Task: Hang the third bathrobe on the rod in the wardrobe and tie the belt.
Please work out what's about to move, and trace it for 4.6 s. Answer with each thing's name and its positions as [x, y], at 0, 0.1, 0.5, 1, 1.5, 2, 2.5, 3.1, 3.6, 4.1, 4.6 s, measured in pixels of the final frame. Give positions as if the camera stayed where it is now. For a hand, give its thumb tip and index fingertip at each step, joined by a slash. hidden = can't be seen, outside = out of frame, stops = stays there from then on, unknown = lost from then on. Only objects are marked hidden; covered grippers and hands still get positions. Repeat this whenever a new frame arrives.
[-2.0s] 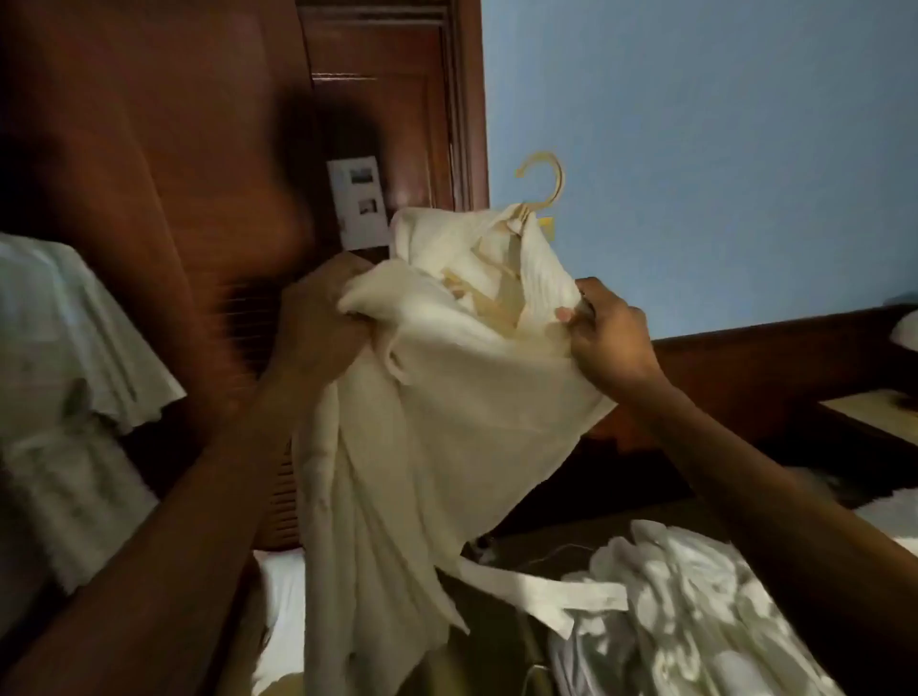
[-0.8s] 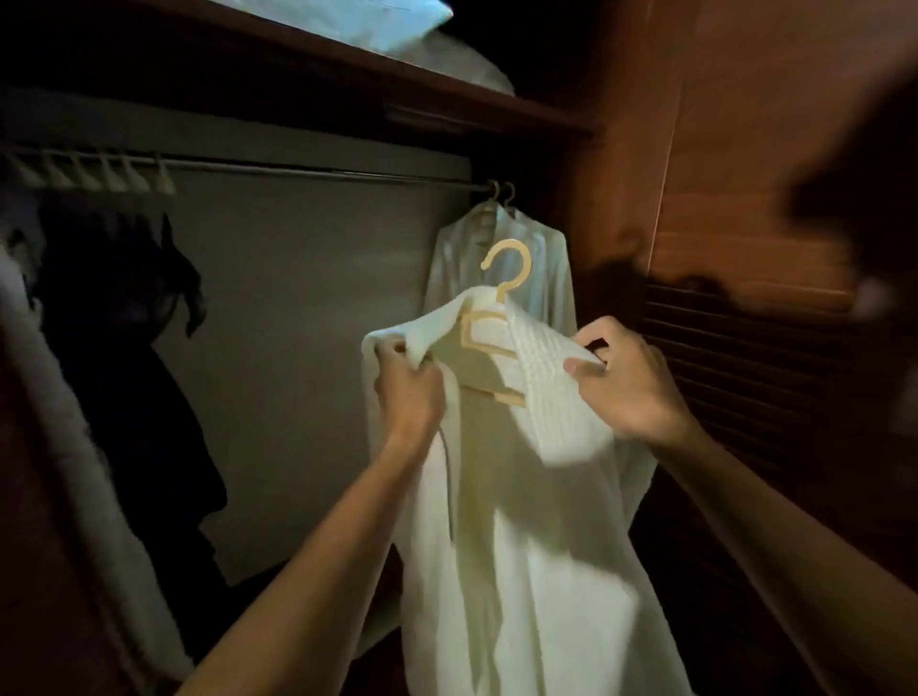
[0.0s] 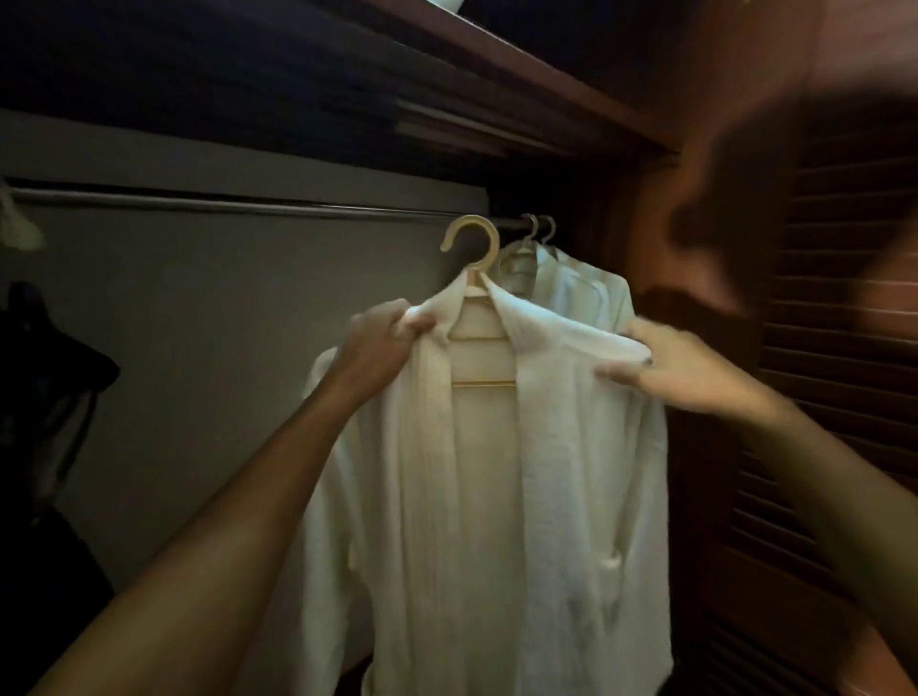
white bathrobe: [488, 495] [474, 469] [484, 405] [504, 366] [496, 374] [488, 385] [489, 380] [507, 387] [503, 388] [475, 396] [428, 421]
cream plastic hanger: [478, 280] [459, 277] [479, 264] [489, 244] stops
left hand: [425, 313]/[409, 337] [411, 307]/[399, 326] [444, 285]/[431, 303] [468, 259]/[458, 275] [467, 275]/[470, 257] [416, 313]/[402, 301] [461, 287]/[463, 272] [519, 305]/[507, 309] [522, 325]/[520, 311] [513, 488]/[488, 443] [408, 471]/[394, 457]
right hand: [594, 366]/[603, 359] [595, 362]/[607, 366] [526, 291]/[519, 285] [523, 257]/[514, 259] [500, 260]/[505, 258] [542, 292]/[553, 276] [556, 291]/[571, 277] [607, 289]/[605, 294] [561, 315]/[576, 296] [479, 409]/[493, 404] [472, 533]/[468, 514]

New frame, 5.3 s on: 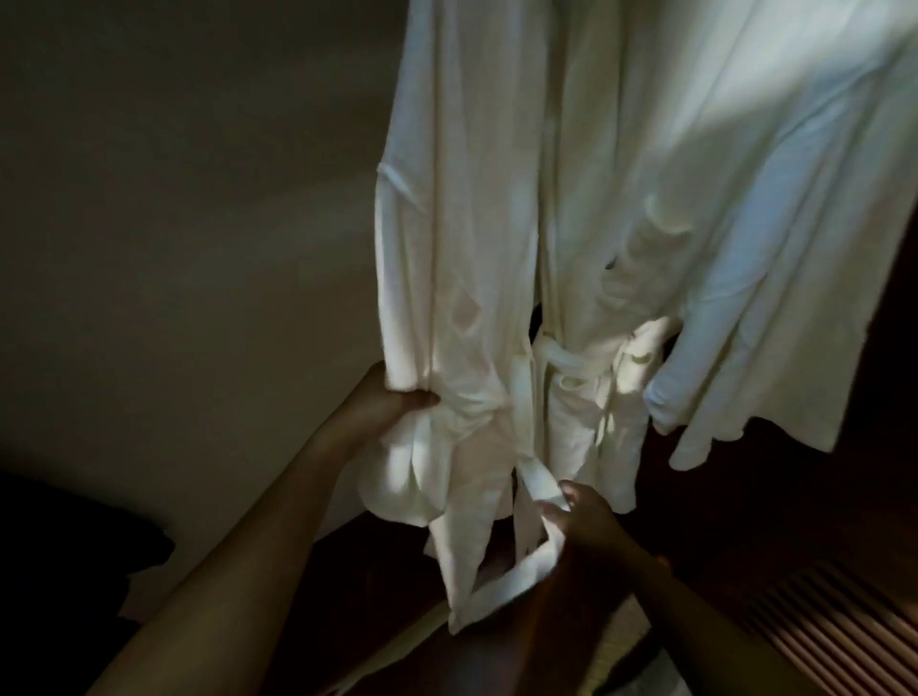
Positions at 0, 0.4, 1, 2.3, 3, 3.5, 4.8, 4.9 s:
white bathrobe: [459, 287] [571, 282] [577, 233] [586, 277] [550, 266] [517, 293] [509, 306] [508, 308]
white bathrobe belt: [542, 495] [687, 475] [658, 557] [495, 394] [421, 473] [405, 520] [490, 554] [495, 559]
left hand: [441, 395]/[430, 358] [606, 417]/[583, 366] [422, 212]/[382, 186] [513, 426]/[501, 408] [406, 502]/[399, 513] [385, 600]/[382, 598] [502, 596]/[495, 539] [516, 599]/[510, 545]
right hand: [534, 506]/[542, 507] [689, 465]/[697, 449] [716, 335]/[756, 327] [624, 360]/[664, 297] [641, 420]/[686, 446] [770, 566]/[769, 556] [647, 494]/[642, 460] [592, 560]/[576, 536]

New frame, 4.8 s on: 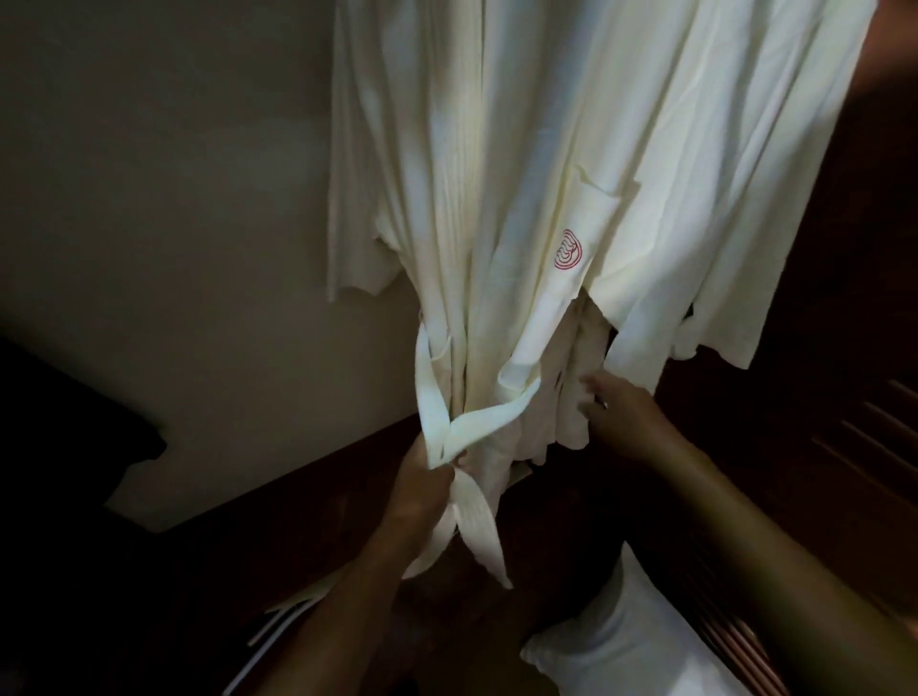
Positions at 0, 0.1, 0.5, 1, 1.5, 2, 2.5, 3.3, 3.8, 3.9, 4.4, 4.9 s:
white bathrobe: [480, 230] [479, 231] [489, 232] [511, 218] [510, 225] [502, 212] [502, 223] [505, 222] [509, 226] [507, 223] [492, 216] [491, 220]
white bathrobe belt: [445, 438] [448, 442] [486, 464] [529, 412] [514, 419] [508, 416] [500, 425] [509, 425] [506, 415] [499, 412] [479, 399] [469, 399]
left hand: [451, 472]/[452, 431] [462, 475]/[463, 436] [458, 446]/[497, 454] [514, 445]/[505, 430] [462, 427]/[480, 438] [505, 416]/[508, 426] [489, 433]/[484, 411] [517, 440]/[505, 439] [525, 455]/[513, 445] [517, 448]/[506, 434] [457, 424]/[455, 413] [442, 392]/[443, 381]
right hand: [583, 402]/[584, 378] [527, 442]/[517, 426] [492, 481]/[495, 495] [566, 426]/[550, 429] [557, 441]/[542, 460] [540, 475]/[543, 503] [513, 412]/[501, 400] [529, 417]/[541, 416] [537, 380]/[566, 362] [548, 342]/[566, 327] [571, 378]/[565, 381] [533, 478]/[567, 468]

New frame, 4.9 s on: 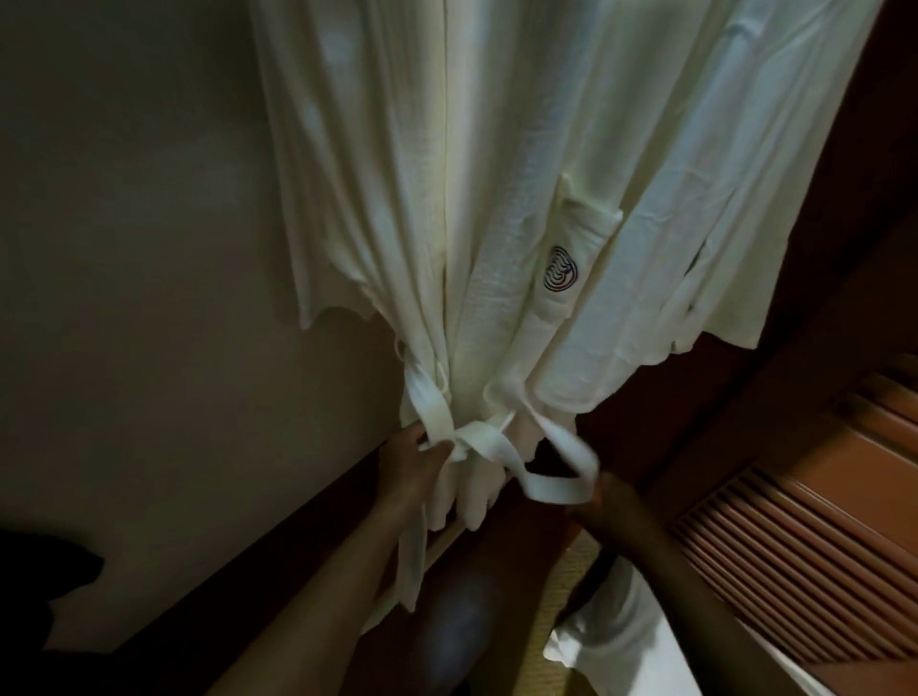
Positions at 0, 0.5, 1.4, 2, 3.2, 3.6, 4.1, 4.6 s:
white bathrobe: [466, 230] [475, 211] [482, 201] [494, 158] [530, 133] [540, 112] [552, 134] [572, 152]
white bathrobe belt: [480, 442] [461, 412] [484, 378] [449, 284] [449, 284] [449, 284] [449, 284] hidden
left hand: [450, 442]/[447, 428] [454, 429]/[455, 423] [431, 402]/[439, 391] [417, 47]/[398, 9] outside outside outside [626, 230]/[650, 202]
right hand: [562, 512]/[588, 486] [487, 374]/[494, 392] [509, 416]/[512, 407] [544, 65]/[540, 21] outside outside [776, 144]/[791, 136] [849, 456]/[838, 453]

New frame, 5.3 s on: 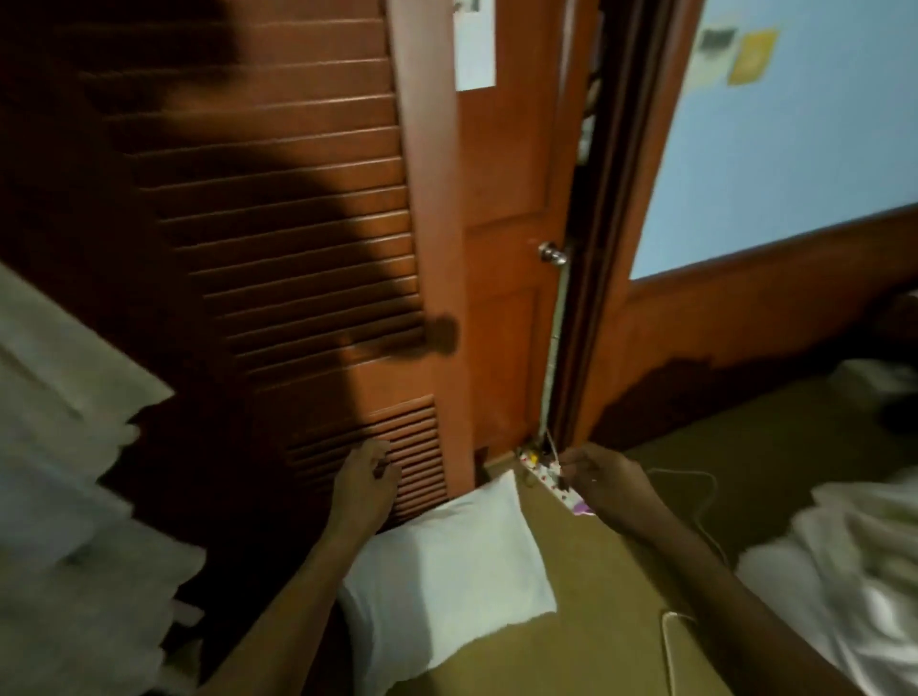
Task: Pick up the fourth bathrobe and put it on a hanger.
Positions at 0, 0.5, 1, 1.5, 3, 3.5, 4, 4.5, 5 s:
white bathrobe: [868, 560] [868, 560] [868, 560] [868, 560] outside hidden hidden hidden hidden
left hand: [391, 471]/[391, 454] [713, 476]/[727, 473] outside outside outside unknown
right hand: [571, 473]/[561, 467] [915, 572]/[904, 552] outside outside unknown

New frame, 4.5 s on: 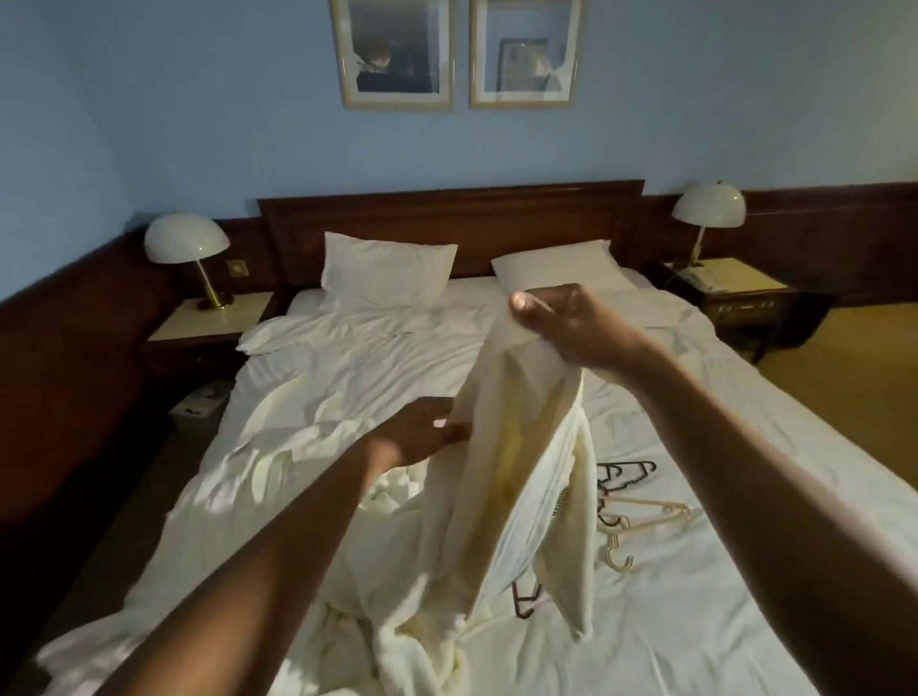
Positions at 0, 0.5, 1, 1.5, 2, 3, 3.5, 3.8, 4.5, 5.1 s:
white bathrobe: [502, 488] [474, 560] [509, 564] [525, 554] [539, 536] [517, 538] [525, 531] [521, 521] [502, 400] [501, 340]
cream plastic hanger: [624, 524] [624, 524] [624, 524] [608, 504] [604, 448] [545, 467] [533, 440] [523, 414] [581, 228] [561, 160]
left hand: [472, 436]/[474, 416] [457, 476]/[453, 478] [480, 518]/[483, 506] [504, 511]/[512, 496] [524, 456]/[523, 462] [510, 449]/[515, 424] [528, 463]/[522, 422] [513, 435]/[510, 408] [416, 285]/[413, 289] [485, 189]/[454, 172]
right hand: [506, 300]/[544, 336] [540, 465]/[548, 469] [620, 526]/[608, 517] [623, 530]/[603, 522] [603, 446]/[603, 449] [528, 448]/[531, 452] [524, 425]/[522, 395] [520, 376]/[524, 380] [594, 171]/[594, 180] [581, 92]/[579, 105]

